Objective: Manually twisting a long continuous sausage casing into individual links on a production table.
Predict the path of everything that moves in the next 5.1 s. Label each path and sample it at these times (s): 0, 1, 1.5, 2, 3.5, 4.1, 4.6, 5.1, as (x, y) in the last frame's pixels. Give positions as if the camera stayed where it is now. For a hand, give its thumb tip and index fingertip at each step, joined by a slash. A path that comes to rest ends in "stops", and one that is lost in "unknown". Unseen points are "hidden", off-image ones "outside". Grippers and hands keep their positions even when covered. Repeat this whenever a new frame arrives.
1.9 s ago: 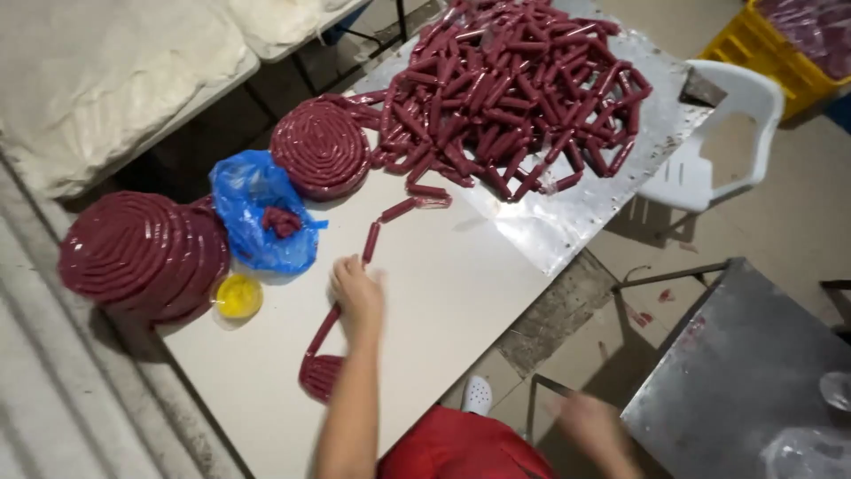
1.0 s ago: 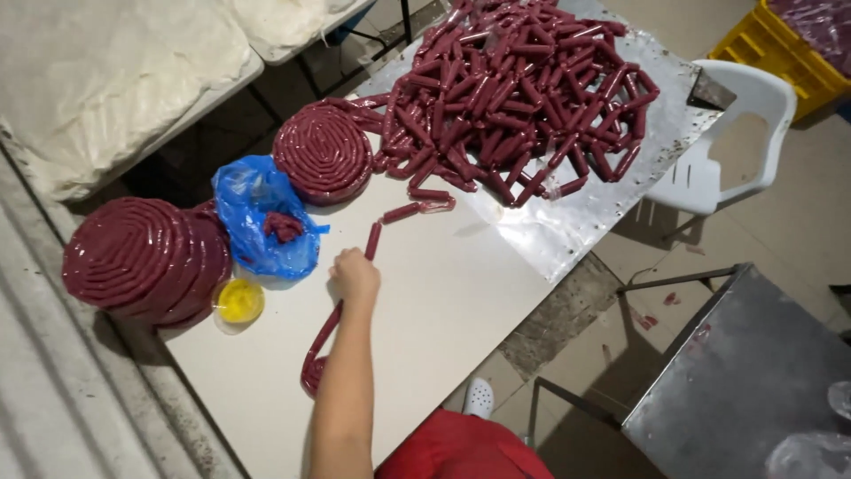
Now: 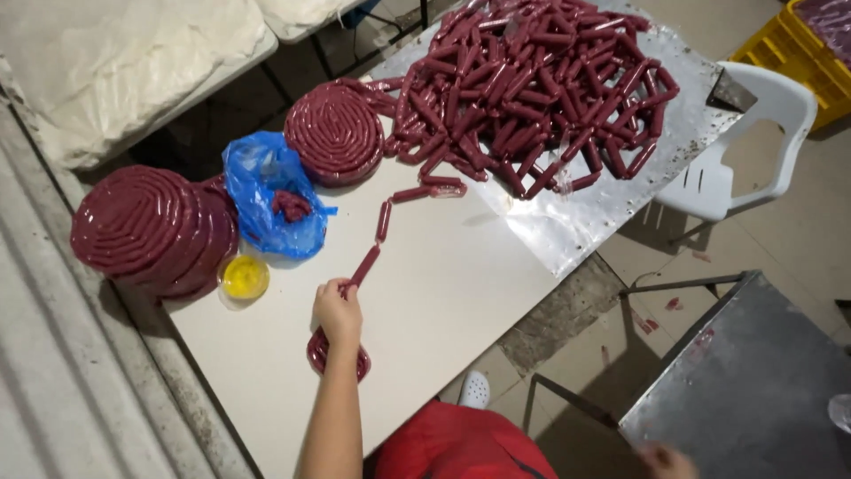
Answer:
long dark red sausage strand: (354, 282) (355, 286) (360, 290) (360, 305) (359, 318) (355, 316) (362, 315) (374, 302)
left hand: (355, 290)/(349, 282) (361, 288)/(355, 283) (365, 288)/(359, 292) (356, 305)/(352, 307) (342, 424)/(332, 406) (383, 264)/(376, 262) (341, 388)/(318, 386) (384, 318)/(374, 305)

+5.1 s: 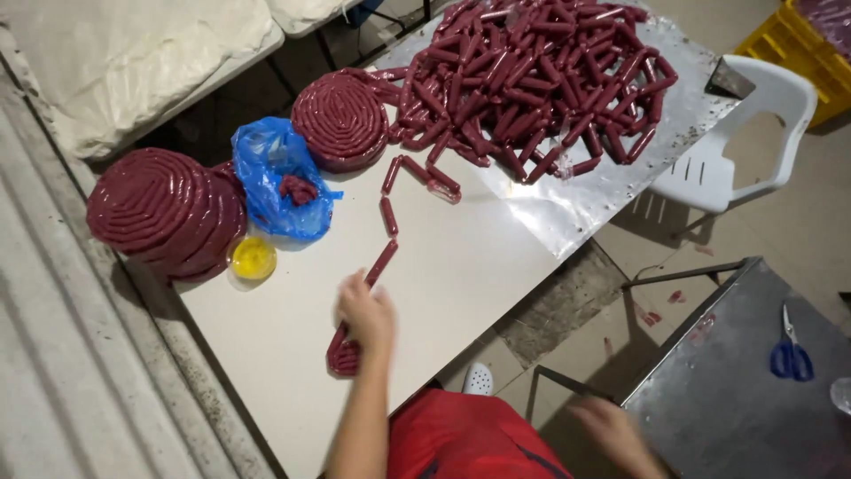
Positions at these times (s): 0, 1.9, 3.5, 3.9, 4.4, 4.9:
long dark red sausage strand: (371, 277) (370, 282) (354, 287) (343, 300) (350, 283) (365, 265)
left hand: (381, 294)/(372, 281) (367, 279)/(363, 281) (322, 377)/(307, 367) (369, 248)/(368, 242) (393, 385)/(386, 368) (366, 282)/(358, 279)
right hand: (577, 399)/(573, 399) (716, 455)/(714, 460) (375, 373)/(366, 380) (617, 386)/(608, 381) (379, 343)/(373, 349) (522, 384)/(519, 392)

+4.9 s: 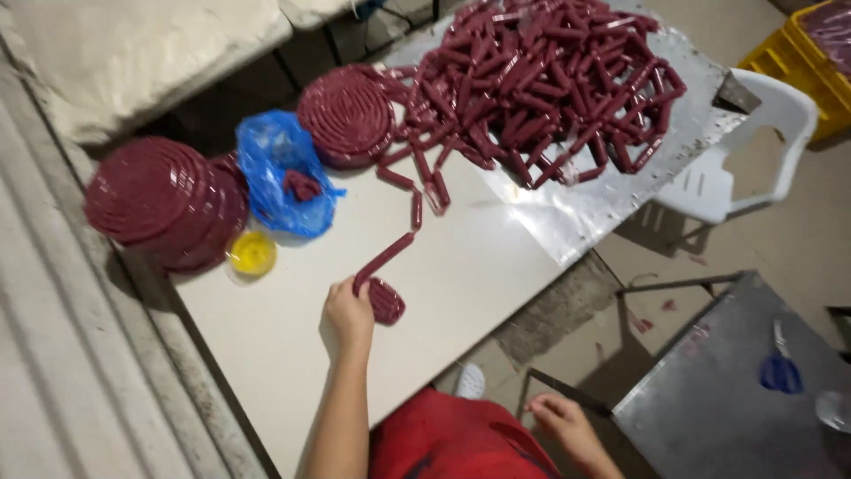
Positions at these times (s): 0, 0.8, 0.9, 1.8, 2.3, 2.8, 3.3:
long dark red sausage strand: (366, 273) (356, 314) (362, 303) (353, 304) (378, 277) (359, 287) (378, 270)
left hand: (365, 289)/(357, 285) (409, 287)/(395, 276) (408, 260)/(395, 251) (360, 320)/(332, 318) (382, 279)/(379, 272) (425, 400)/(430, 375) (382, 281)/(368, 272)
right hand: (519, 396)/(516, 404) (543, 438)/(547, 447) (554, 458)/(557, 464) (437, 337)/(429, 337) (634, 439)/(637, 453) (427, 374)/(422, 378) (488, 317)/(488, 318)

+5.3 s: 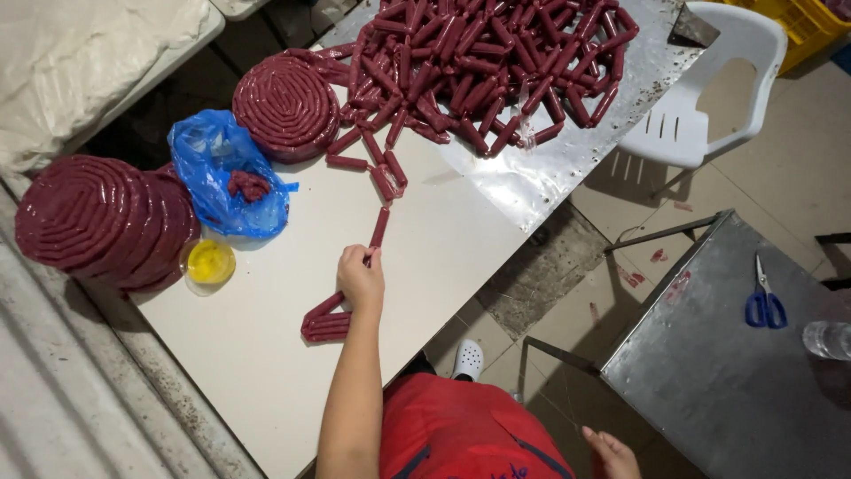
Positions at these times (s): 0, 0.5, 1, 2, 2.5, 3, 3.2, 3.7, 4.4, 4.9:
long dark red sausage strand: (370, 255) (374, 261) (318, 294) (315, 296) (325, 278) (310, 287) (317, 268) (321, 282) (325, 280) (313, 291)
left hand: (376, 251)/(373, 257) (385, 254)/(370, 256) (357, 252)/(349, 251) (336, 240)/(333, 242) (320, 350)/(311, 337) (339, 229)/(338, 228) (343, 228)/(338, 227) (363, 357)/(343, 325) (339, 285)/(324, 279) (339, 392)/(324, 376)

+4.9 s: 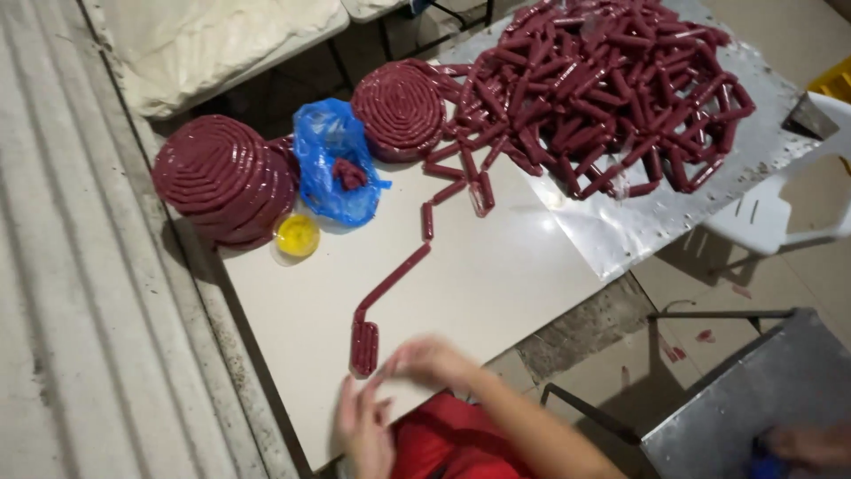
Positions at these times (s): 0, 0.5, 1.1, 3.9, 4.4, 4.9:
long dark red sausage strand: (383, 286) (398, 278) (396, 293) (417, 297) (372, 308) (371, 310)
left hand: (386, 389)/(372, 369) (402, 279)/(401, 275) (378, 383)/(360, 372) (421, 304)/(414, 302) (416, 264)/(413, 263) (421, 262)/(412, 264)
right hand: (402, 366)/(396, 371) (618, 429)/(614, 423) (403, 374)/(397, 378) unknown

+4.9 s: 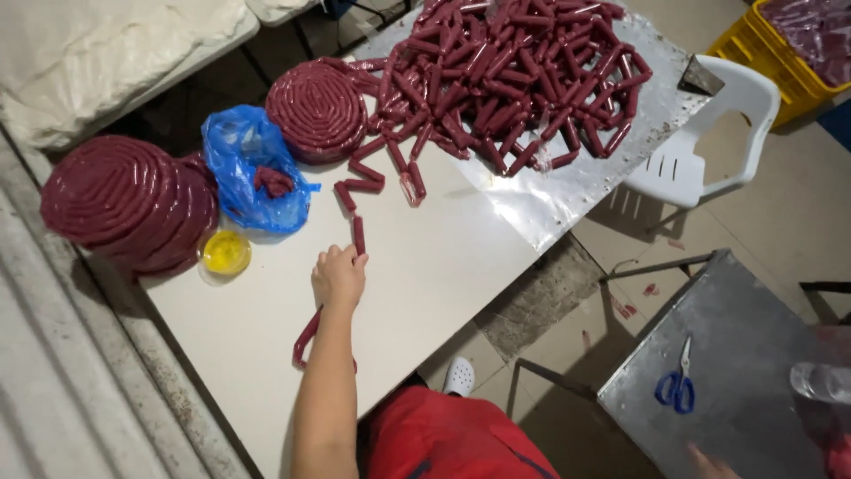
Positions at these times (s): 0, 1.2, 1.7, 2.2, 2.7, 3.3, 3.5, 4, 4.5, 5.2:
long dark red sausage strand: (319, 313) (327, 318) (348, 302) (340, 310) (331, 314) (346, 304) (336, 290) (336, 274) (341, 296) (347, 281)
left hand: (363, 256)/(355, 260) (371, 266)/(360, 267) (357, 385)/(341, 362) (371, 263)/(362, 262) (373, 256)/(360, 265) (302, 371)/(297, 350) (307, 365)/(294, 349) (355, 231)/(352, 230) (397, 315)/(401, 304) (352, 280)/(347, 272)
right hand: (647, 429)/(647, 424) (630, 428)/(640, 440) (369, 362)/(366, 369) (570, 315)/(571, 326) (657, 361)/(667, 389) (394, 249)/(379, 230) (382, 226)/(372, 216) (658, 375)/(668, 391) (434, 353)/(436, 357) (607, 384)/(602, 381)

